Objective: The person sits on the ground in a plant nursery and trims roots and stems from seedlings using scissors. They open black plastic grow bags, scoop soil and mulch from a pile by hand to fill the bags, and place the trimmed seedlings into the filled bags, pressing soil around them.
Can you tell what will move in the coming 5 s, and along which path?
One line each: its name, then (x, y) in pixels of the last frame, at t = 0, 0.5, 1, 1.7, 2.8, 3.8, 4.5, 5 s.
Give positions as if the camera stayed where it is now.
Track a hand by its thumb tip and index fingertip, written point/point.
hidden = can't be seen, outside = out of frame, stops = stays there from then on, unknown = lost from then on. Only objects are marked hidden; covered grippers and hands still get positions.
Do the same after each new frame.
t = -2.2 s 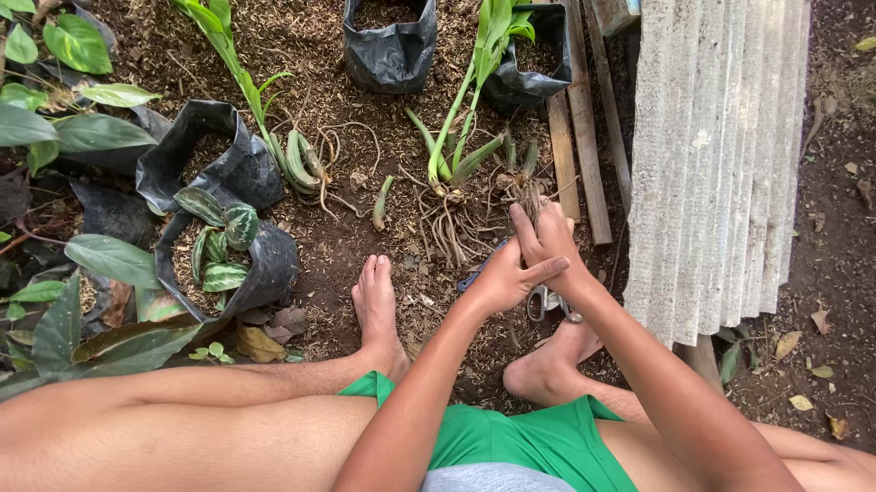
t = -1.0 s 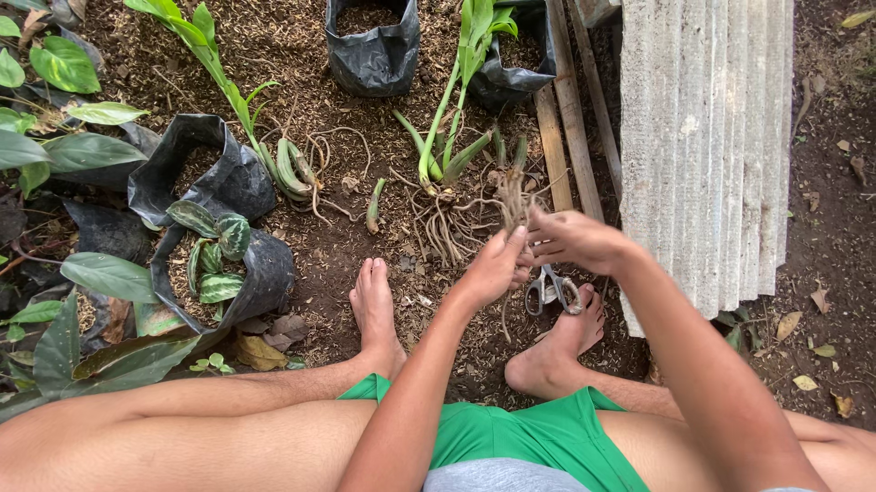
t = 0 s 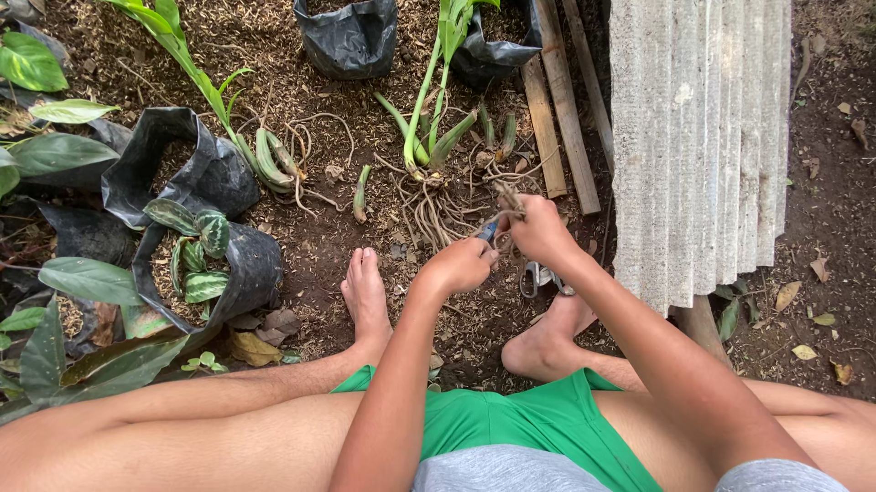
bunch of cut brown roots: (509, 205) (569, 171) (466, 226) (455, 264) (493, 263) (544, 202) (605, 123) (617, 119)
black plastic grow bag: (495, 38) (495, 38) (495, 38) (495, 38) (495, 38) (495, 38) (470, 36) (484, 51)
left hand: (496, 256)/(490, 266) (444, 216)/(477, 235) (469, 211)/(466, 209) (449, 268)/(412, 211) (477, 292)/(487, 242) (479, 97)/(470, 106) (475, 33)/(478, 44) (487, 29)/(488, 45)
right hand: (509, 211)/(503, 216) (570, 145)/(550, 170) (487, 208)/(465, 219) (453, 264)/(436, 249) (479, 244)/(457, 243) (525, 187)/(538, 227) (582, 112)/(592, 152) (592, 110)/(605, 146)

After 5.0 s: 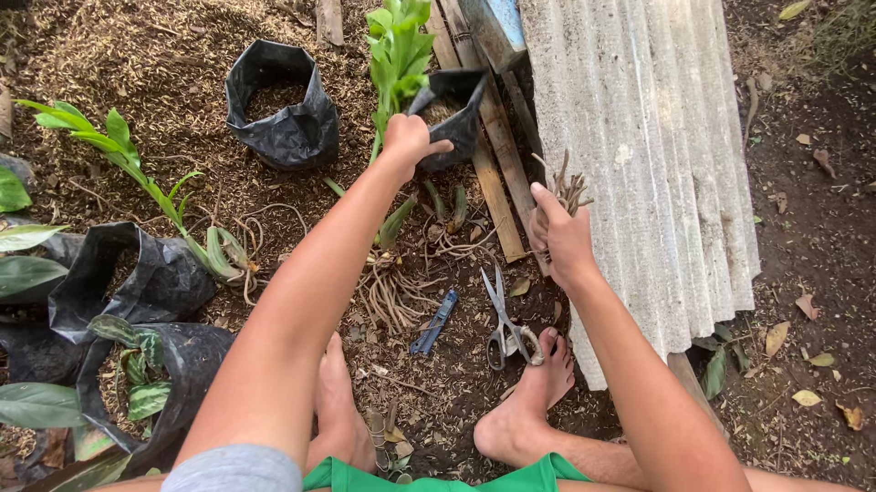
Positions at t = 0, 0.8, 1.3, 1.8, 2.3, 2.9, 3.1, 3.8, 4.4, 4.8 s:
bunch of cut brown roots: (564, 195) (500, 340) (538, 333) (553, 319) (547, 334) (528, 335) (555, 340) (549, 320) (551, 311) (553, 310)
black plastic grow bag: (446, 118) (436, 285) (472, 374) (487, 362) (492, 324) (492, 324) (490, 330) (494, 320) stops
left hand: (424, 112)/(430, 125) (376, 285)/(392, 293) (420, 383)/(438, 365) (438, 376)/(448, 347) (450, 348)/(447, 316) (450, 320)/(452, 291) (443, 321)/(440, 296) (511, 364)/(494, 318) (513, 365)/(491, 309) (521, 371)/(482, 330)
right hand: (536, 188)/(556, 225) (487, 362)/(515, 357) (523, 338)/(538, 343) (539, 311)/(553, 297) (531, 320)/(530, 348) (515, 343)/(522, 352) (538, 343)/(548, 348) (527, 318)/(528, 342) (527, 309)/(530, 329) (529, 311)/(533, 332)

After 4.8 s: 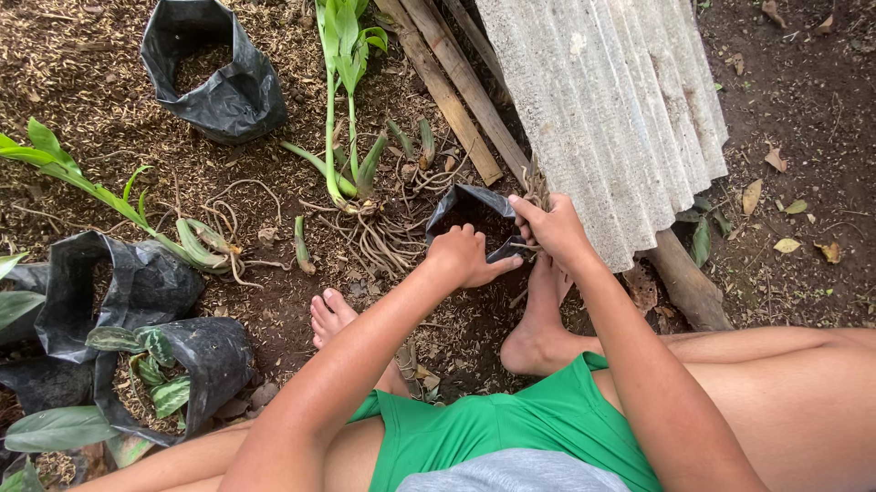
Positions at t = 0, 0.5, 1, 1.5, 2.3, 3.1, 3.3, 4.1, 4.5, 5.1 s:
bunch of cut brown roots: (535, 191) (540, 190) (512, 209) (449, 234) (448, 252) (458, 289) (462, 299) (467, 269) (445, 271) (453, 295)
black plastic grow bag: (475, 224) (479, 228) (465, 244) (449, 264) (447, 277) (455, 280) (458, 281) (456, 290) (454, 290) (464, 292)
left hand: (518, 263)/(471, 239) (479, 257)/(474, 231) (478, 260)/(468, 238) (468, 294)/(469, 269) (468, 310)/(467, 283) (443, 309)/(441, 301) (447, 309)/(445, 298) (479, 321)/(466, 297) (478, 332)/(464, 314) (454, 342)/(457, 315)
right hand: (512, 199)/(521, 219) (517, 201)/(525, 219) (494, 220)/(504, 237) (445, 246)/(454, 251) (454, 266)/(454, 263) (479, 300)/(465, 295) (484, 308)/(471, 303) (458, 273)/(455, 277) (420, 266)/(429, 258) (458, 295)/(452, 273)

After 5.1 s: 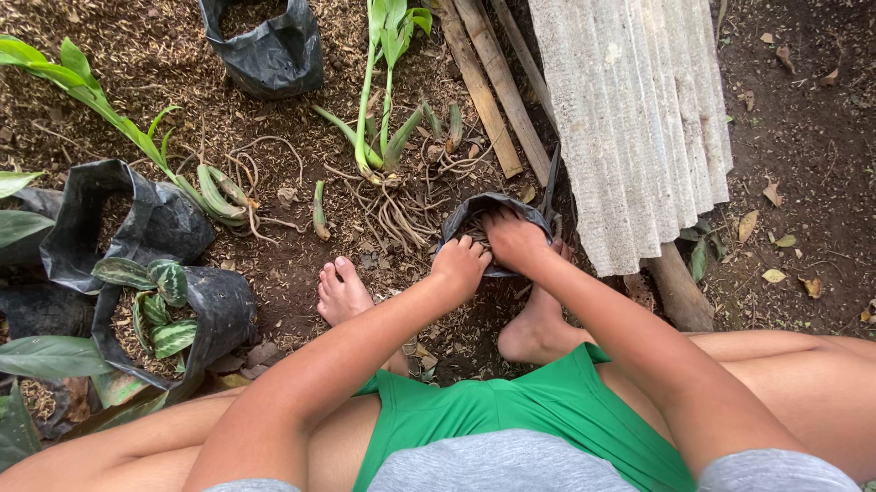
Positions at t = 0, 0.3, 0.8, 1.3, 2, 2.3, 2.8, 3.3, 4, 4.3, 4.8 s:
black plastic grow bag: (493, 234) (491, 233) (496, 230) (492, 230) (485, 231) (488, 236) (486, 228) (479, 231) (463, 233) (479, 238) (475, 242)
trimmed plant with stubby green stems and roots: (442, 135) (442, 135) (442, 135) (442, 135) (442, 135) (442, 135) (442, 135) (442, 135) (421, 130) (475, 142) (489, 223)
left hand: (476, 281)/(481, 257) (474, 271)/(479, 260) (474, 267)/(478, 258) (478, 244)/(482, 204) (479, 248)/(473, 214) (471, 283)/(460, 257) (476, 279)/(472, 255) (496, 287)/(475, 221) (464, 258)/(470, 226) (469, 273)/(471, 235) (467, 283)/(469, 252)
right hand: (488, 234)/(484, 214) (492, 246)/(483, 214) (498, 235)/(488, 230) (512, 230)/(499, 212) (499, 241)/(486, 232) (518, 249)/(502, 248) (481, 236)/(483, 225) (420, 110)/(454, 96) (392, 133)/(442, 100) (461, 149)/(481, 128) (495, 215)/(491, 211)

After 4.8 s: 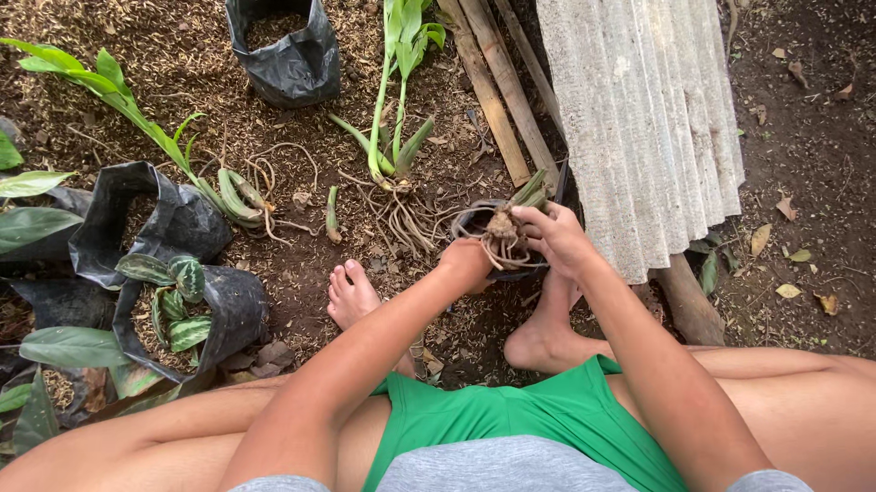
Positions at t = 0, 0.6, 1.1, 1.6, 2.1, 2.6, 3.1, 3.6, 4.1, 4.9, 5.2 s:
trimmed plant with stubby green stems and roots: (512, 219) (566, 234) (563, 197) (553, 186) (576, 162) (525, 207) (515, 218) stops
left hand: (487, 281)/(489, 251) (477, 272)/(493, 235) (477, 279)/(497, 227) (476, 285)/(498, 230) (487, 280)/(499, 229) (497, 284)/(490, 245) (488, 271)/(484, 257) (492, 275)/(490, 265) (518, 285)/(522, 279) (534, 277)/(527, 244) (540, 265)/(521, 247)
right hand: (519, 210)/(515, 207) (564, 217)/(532, 230) (577, 176)/(542, 198) (570, 172)/(544, 178) (602, 149)/(581, 149) (538, 198)/(544, 186) (504, 213)/(529, 195) (501, 230)/(530, 202) (503, 226)/(532, 211) (518, 228)/(520, 222) (530, 225)/(524, 217)

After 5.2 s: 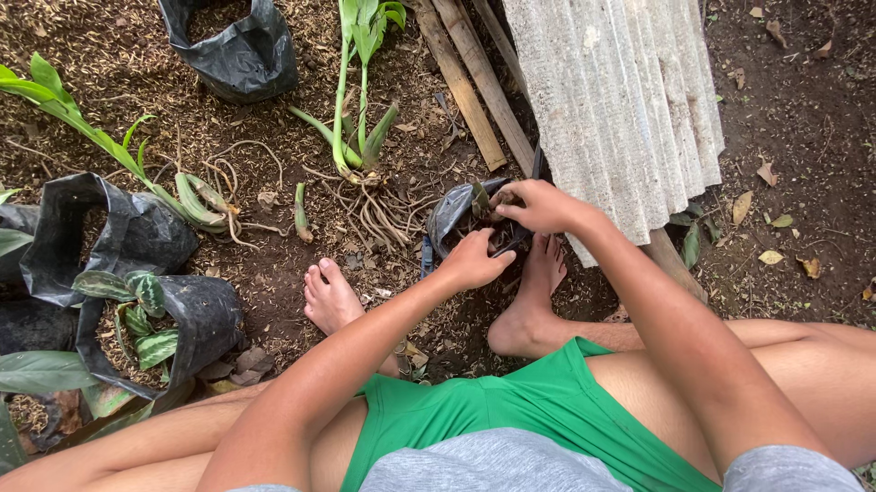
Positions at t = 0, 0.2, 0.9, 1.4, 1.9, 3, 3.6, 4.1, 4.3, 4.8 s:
black plastic grow bag: (474, 225) (482, 225) (478, 227) (476, 223) (484, 222) (495, 219) (490, 227) stops
trimmed plant with stubby green stems and roots: (487, 204) (487, 212) (481, 215) (486, 213) (494, 219) (488, 218) (487, 208) (496, 206) (495, 213) (490, 228)
left hand: (512, 252)/(493, 233) (475, 234)/(463, 235) (459, 200)/(459, 185) (490, 241)/(479, 191) (484, 226)/(482, 208) (487, 234)/(475, 219) (84, 69)/(111, 46) outside outside outside
right hand: (499, 211)/(493, 202) (500, 221)/(492, 201) (496, 226)/(493, 204) (501, 223)/(498, 203) (526, 223)/(544, 191) (503, 229)/(507, 212) (502, 211)/(505, 195) (501, 194)/(507, 183) unknown

